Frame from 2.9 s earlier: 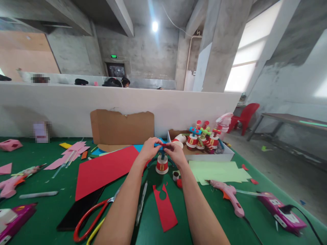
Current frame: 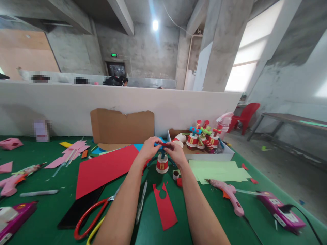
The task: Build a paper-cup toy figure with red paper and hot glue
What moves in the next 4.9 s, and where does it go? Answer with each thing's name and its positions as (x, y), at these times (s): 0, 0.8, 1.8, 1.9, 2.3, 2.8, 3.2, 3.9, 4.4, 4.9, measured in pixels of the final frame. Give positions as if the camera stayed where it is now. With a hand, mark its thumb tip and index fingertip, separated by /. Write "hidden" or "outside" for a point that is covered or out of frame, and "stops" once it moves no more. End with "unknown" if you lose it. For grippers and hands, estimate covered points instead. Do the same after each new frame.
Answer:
left hand: (160, 145)/(163, 145) (160, 145)/(163, 145) (162, 143)/(164, 139) (163, 142)/(165, 140) (162, 141)/(164, 143) (162, 142)/(163, 142) (162, 143)/(162, 142) (162, 142)/(163, 141) (159, 140)/(160, 138) (153, 134)/(155, 132)
right hand: (163, 148)/(163, 145) (164, 148)/(162, 145) (169, 145)/(168, 141) (169, 145)/(167, 142) (162, 148)/(161, 144) (163, 147)/(162, 145) (162, 147)/(162, 144) (163, 147)/(163, 143) (173, 140)/(171, 140) (178, 139)/(177, 140)

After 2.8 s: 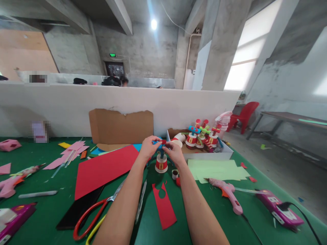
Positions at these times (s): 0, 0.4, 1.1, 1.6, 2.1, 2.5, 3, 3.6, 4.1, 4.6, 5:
left hand: (161, 142)/(162, 142) (161, 142)/(161, 142) (161, 142)/(162, 141) (158, 139)/(159, 137) (151, 133)/(154, 131) (140, 146)/(141, 149) (140, 214)/(142, 218) (141, 231)/(147, 233) (141, 233)/(148, 235) stops
right hand: (162, 147)/(161, 144) (162, 146)/(161, 144) (162, 147)/(162, 143) (172, 140)/(170, 140) (177, 138)/(176, 139) (182, 176)/(176, 181) (185, 228)/(182, 231) (172, 155)/(174, 158) (166, 148)/(167, 149) (172, 133)/(172, 133) (187, 103)/(187, 105)

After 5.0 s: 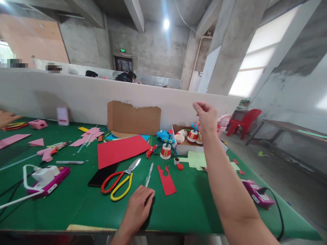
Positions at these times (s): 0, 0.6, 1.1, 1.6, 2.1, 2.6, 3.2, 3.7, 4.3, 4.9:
left hand: (153, 192)/(156, 196) (153, 193)/(156, 197) (153, 193)/(156, 198) (153, 194)/(156, 199) (153, 194)/(156, 198) (153, 194)/(156, 199) (154, 195)/(157, 200) (130, 157)/(132, 157) (165, 190)/(166, 191) (169, 187)/(172, 190)
right hand: (194, 102)/(194, 103) (177, 173)/(174, 167) (174, 144)/(176, 144) (170, 140)/(170, 143) (168, 141)/(169, 144) (172, 140)/(171, 143) (180, 143)/(179, 146) (185, 194)/(181, 196) (184, 201)/(180, 203) (187, 195)/(183, 188)

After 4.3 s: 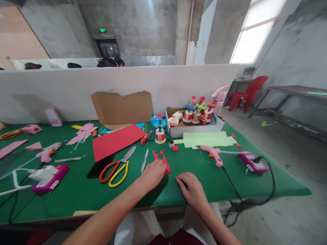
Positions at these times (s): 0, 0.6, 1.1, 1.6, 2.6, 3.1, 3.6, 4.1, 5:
red paper scrap with round cutout: (163, 163) (164, 160) (225, 124) (230, 138) (227, 138) stops
large red paper sheet: (117, 141) (117, 141) (117, 141) (117, 141) (117, 141) (117, 141) (117, 141) (117, 139) (160, 164)
translucent white pen: (145, 161) (145, 161) (145, 161) (145, 161) (140, 149) stops
left hand: (161, 172)/(163, 172) (163, 169)/(167, 171) (158, 185)/(163, 179) (154, 189)/(160, 183) (136, 156)/(140, 153) (158, 150)/(161, 152) (141, 178)/(149, 172) (121, 145)/(123, 138) (161, 188)/(164, 180)
right hand: (178, 179)/(175, 181) (179, 174)/(177, 168) (227, 126)/(228, 126) (230, 123)/(233, 126) (161, 159)/(158, 159) (172, 151)/(168, 150) (163, 159)/(159, 157) (163, 159)/(159, 160) (153, 204)/(146, 183)

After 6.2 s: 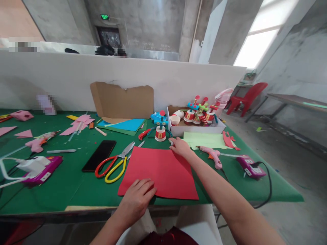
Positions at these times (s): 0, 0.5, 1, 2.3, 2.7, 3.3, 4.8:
small curled white paper strip: (172, 143) hidden hidden (189, 179) (191, 179) (195, 180) (195, 180)
left hand: (147, 192)/(157, 189) (155, 191)/(159, 188) (155, 192)/(158, 188) (181, 177)/(189, 180) (195, 183)/(196, 185) (180, 174)/(190, 171) (176, 188)/(186, 187)
right hand: (170, 147)/(169, 139) (174, 138)/(174, 135) (174, 139)/(173, 140) (202, 168)/(198, 170) (197, 182)/(193, 171) (193, 184)/(190, 173) (195, 183)/(192, 176)

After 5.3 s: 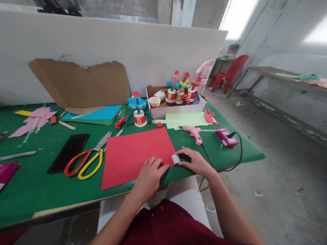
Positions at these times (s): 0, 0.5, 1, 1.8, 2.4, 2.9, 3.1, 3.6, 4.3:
translucent white pen: (119, 133) (119, 133) (119, 133) (119, 133) (119, 133) (119, 133) (119, 133) (122, 133) (129, 134)
left hand: (159, 169)/(169, 166) (158, 170)/(168, 164) (161, 169)/(175, 158) (161, 167)/(174, 159) (162, 167)/(174, 159) (162, 166)/(173, 159) (157, 152)/(164, 150) (119, 131)/(118, 130) (130, 123)/(130, 118)
right hand: (177, 162)/(174, 156) (177, 162)/(174, 155) (177, 162)/(174, 156) (184, 155)/(179, 156) (181, 160)/(176, 160) (176, 162)/(172, 160) (177, 163)/(172, 162) (177, 161)/(173, 162) (179, 161)/(174, 162)

